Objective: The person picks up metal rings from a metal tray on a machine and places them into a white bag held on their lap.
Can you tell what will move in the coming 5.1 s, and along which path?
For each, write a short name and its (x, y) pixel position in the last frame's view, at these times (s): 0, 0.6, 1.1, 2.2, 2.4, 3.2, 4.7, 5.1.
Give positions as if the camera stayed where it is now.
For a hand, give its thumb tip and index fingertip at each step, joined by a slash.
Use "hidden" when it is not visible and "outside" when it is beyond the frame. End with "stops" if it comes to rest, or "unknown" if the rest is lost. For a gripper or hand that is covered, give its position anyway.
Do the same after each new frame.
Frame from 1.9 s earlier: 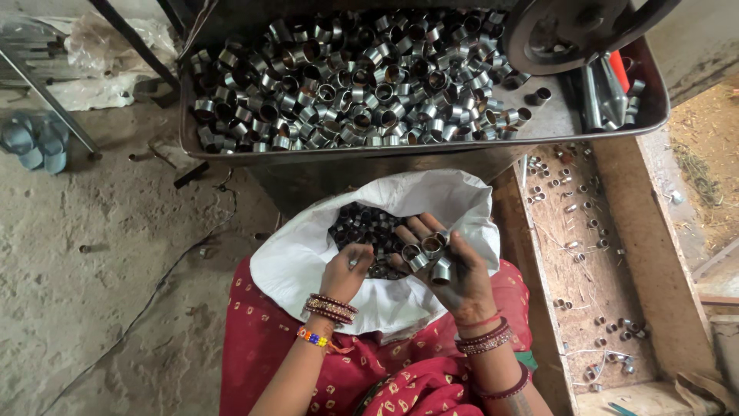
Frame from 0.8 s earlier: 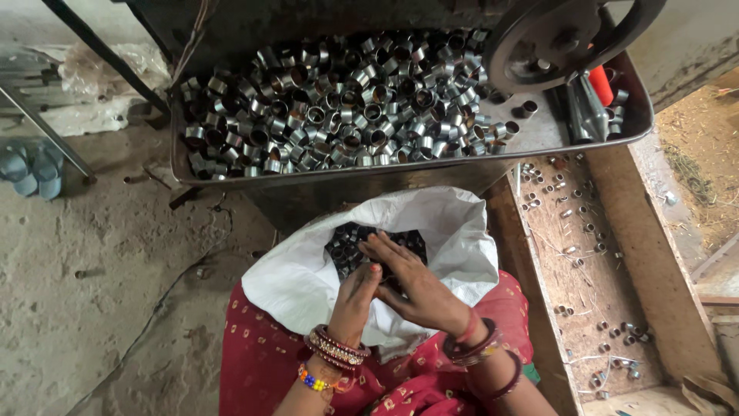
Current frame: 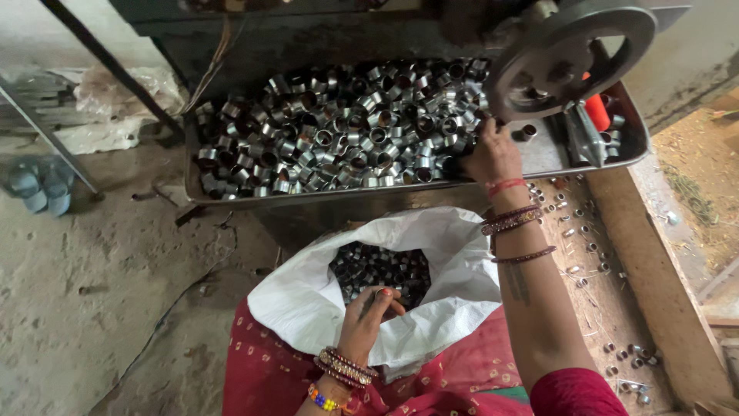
handful of metal rings: (476, 141) (382, 269) (375, 288) (423, 291) (437, 279) (428, 287) hidden hidden
handful of metal rings: hidden hidden hidden hidden hidden hidden (478, 129) (385, 257)
left hand: (386, 291)/(396, 296) (358, 273)/(371, 278) (351, 270)/(372, 268) (402, 297)/(413, 294) (405, 303)/(413, 300) (374, 287)/(374, 278) (366, 290)/(374, 288) (348, 268)/(380, 270)
right hand: (461, 154)/(492, 113) (364, 288)/(373, 247) (380, 279)/(382, 268) (411, 268)/(412, 265) (420, 265)/(419, 264) (449, 254)/(408, 255) (470, 126)/(473, 115) (388, 265)/(372, 240)

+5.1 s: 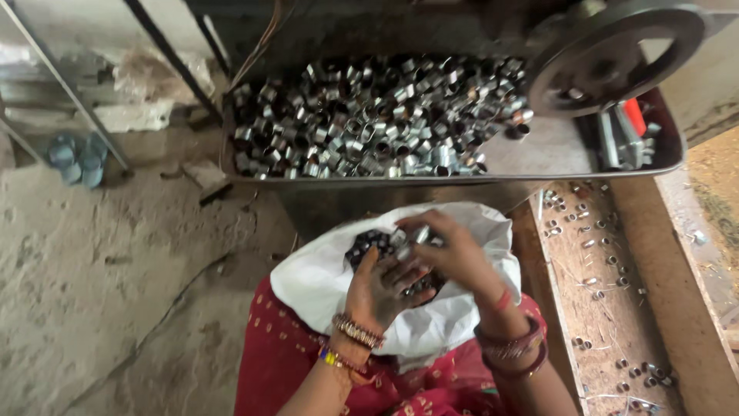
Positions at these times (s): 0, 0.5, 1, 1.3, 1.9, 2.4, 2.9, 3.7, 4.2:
handful of metal rings: (412, 240) (407, 276) (402, 279) (409, 282) (403, 288) (406, 307) (397, 309) stops
left hand: (373, 249)/(404, 254) (385, 260)/(409, 258) (389, 262)/(400, 262) (395, 261)/(410, 267) (385, 270)/(408, 273) (406, 283)/(417, 290) (401, 285)/(409, 292) stops
right hand: (415, 249)/(401, 222) (419, 255)/(413, 241) (414, 271)/(402, 248) (426, 271)/(412, 250) (396, 298)/(395, 270) (411, 161)/(443, 113) (392, 165)/(419, 107) (477, 126)/(509, 103) (442, 157)/(500, 101)

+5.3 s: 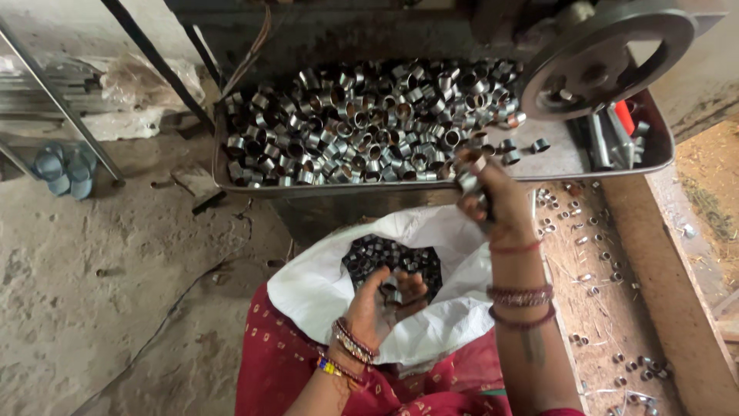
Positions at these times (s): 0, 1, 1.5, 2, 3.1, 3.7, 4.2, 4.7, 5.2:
handful of metal rings: (470, 178) (417, 278) (407, 291) (394, 311) (394, 313) (395, 321) hidden hidden hidden
handful of metal rings: hidden hidden hidden hidden (437, 255) (439, 274) (444, 277) (434, 269) hidden
left hand: (384, 269)/(402, 276) (396, 273)/(407, 275) (386, 267)/(407, 272) (389, 280)/(411, 287) (390, 274)/(415, 285) (405, 291)/(414, 294) (386, 276)/(401, 281) (381, 279)/(395, 281) (413, 305)/(411, 277)
right hand: (473, 161)/(463, 156) (427, 249)/(425, 246) (434, 259)/(408, 253) (486, 136)/(532, 96) (428, 272)/(423, 235) (435, 275)/(426, 259) (454, 259)/(435, 251) (460, 255)/(435, 247) (416, 284)/(411, 277)

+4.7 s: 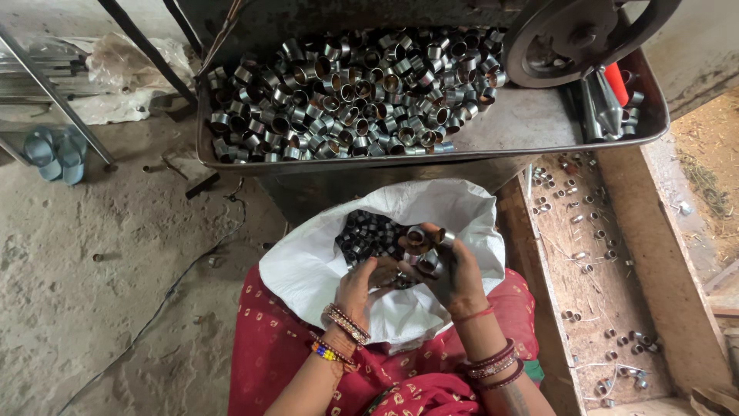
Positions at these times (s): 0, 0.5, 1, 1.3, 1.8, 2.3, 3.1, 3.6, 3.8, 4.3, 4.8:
single metal ring: hidden (404, 272) (388, 276) (392, 280) (390, 281) (387, 281) (376, 286) hidden hidden hidden hidden
handful of metal rings: hidden hidden hidden hidden hidden hidden (491, 115) (383, 248) (376, 269) (385, 271) (391, 280)
left hand: (370, 261)/(385, 263) (402, 287)/(400, 258) (397, 281)/(389, 273) (400, 287)/(393, 272) (396, 288)/(390, 277) (396, 288)/(386, 275) (393, 282)/(383, 271) (350, 237)/(372, 246) (361, 240)/(383, 238) (366, 250)/(388, 247) (371, 270)/(404, 243)
right hand: (448, 236)/(424, 228) (406, 265)/(400, 260) (452, 193)/(460, 168) (412, 134)/(465, 67) (483, 137)/(498, 109) (477, 120)/(505, 96) (483, 123)/(508, 101) (385, 266)/(386, 226) (383, 286)/(375, 242) (445, 231)/(423, 237) (435, 264)/(422, 266)

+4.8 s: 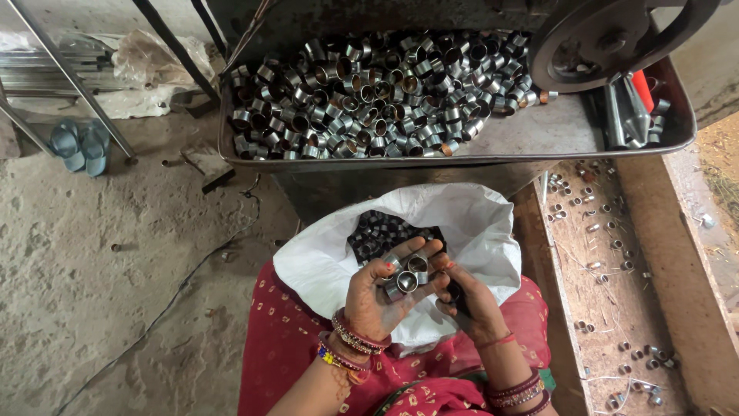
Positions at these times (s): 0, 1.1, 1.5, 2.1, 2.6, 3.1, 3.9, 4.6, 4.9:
handful of metal rings: (406, 277) (422, 287) (402, 290) (397, 292) (393, 291) (389, 291) (384, 283) (379, 275) hidden
handful of metal rings: hidden hidden hidden hidden hidden hidden (478, 123) (440, 225) (402, 261)
left hand: (389, 266)/(422, 241) (379, 255)/(402, 266) (395, 268)/(411, 279) (395, 277)/(402, 276) (393, 275)/(400, 273) (391, 272)/(398, 273) (402, 281)/(405, 277) (377, 253)/(394, 249) (383, 254)/(400, 245)
right hand: (450, 263)/(437, 265) (477, 259)/(439, 261) (487, 254)/(450, 266) (453, 291)/(452, 332) (452, 301)/(459, 347) (474, 218)/(476, 214) (448, 147)/(487, 107) (459, 209)/(438, 203) (408, 262)/(401, 258)

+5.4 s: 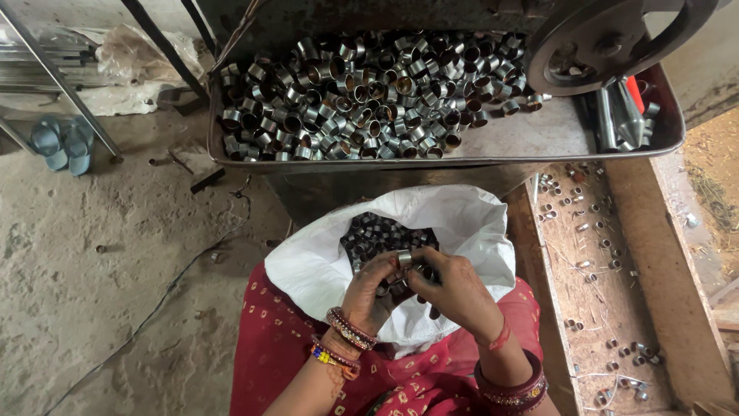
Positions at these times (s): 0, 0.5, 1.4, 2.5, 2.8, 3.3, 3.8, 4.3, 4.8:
handful of metal rings: (405, 269) (407, 280) (399, 263) (390, 289) (386, 283) (384, 283) hidden hidden hidden
handful of metal rings: hidden hidden hidden (489, 115) (513, 142) (419, 274) hidden hidden hidden
left hand: (389, 260)/(399, 256) (400, 263)/(411, 256) (376, 260)/(389, 265) (381, 259)/(401, 268) (374, 257)/(401, 256) (370, 255)/(399, 254) (397, 271)/(410, 274) (391, 269)/(410, 281) (380, 266)/(391, 263)
right hand: (411, 275)/(411, 262) (423, 274)/(418, 263) (414, 253)/(406, 237) (480, 121)/(490, 99) (505, 133)/(510, 127) (410, 285)/(407, 272) (389, 300)/(396, 235) (405, 264)/(414, 184) (435, 146)/(479, 93)

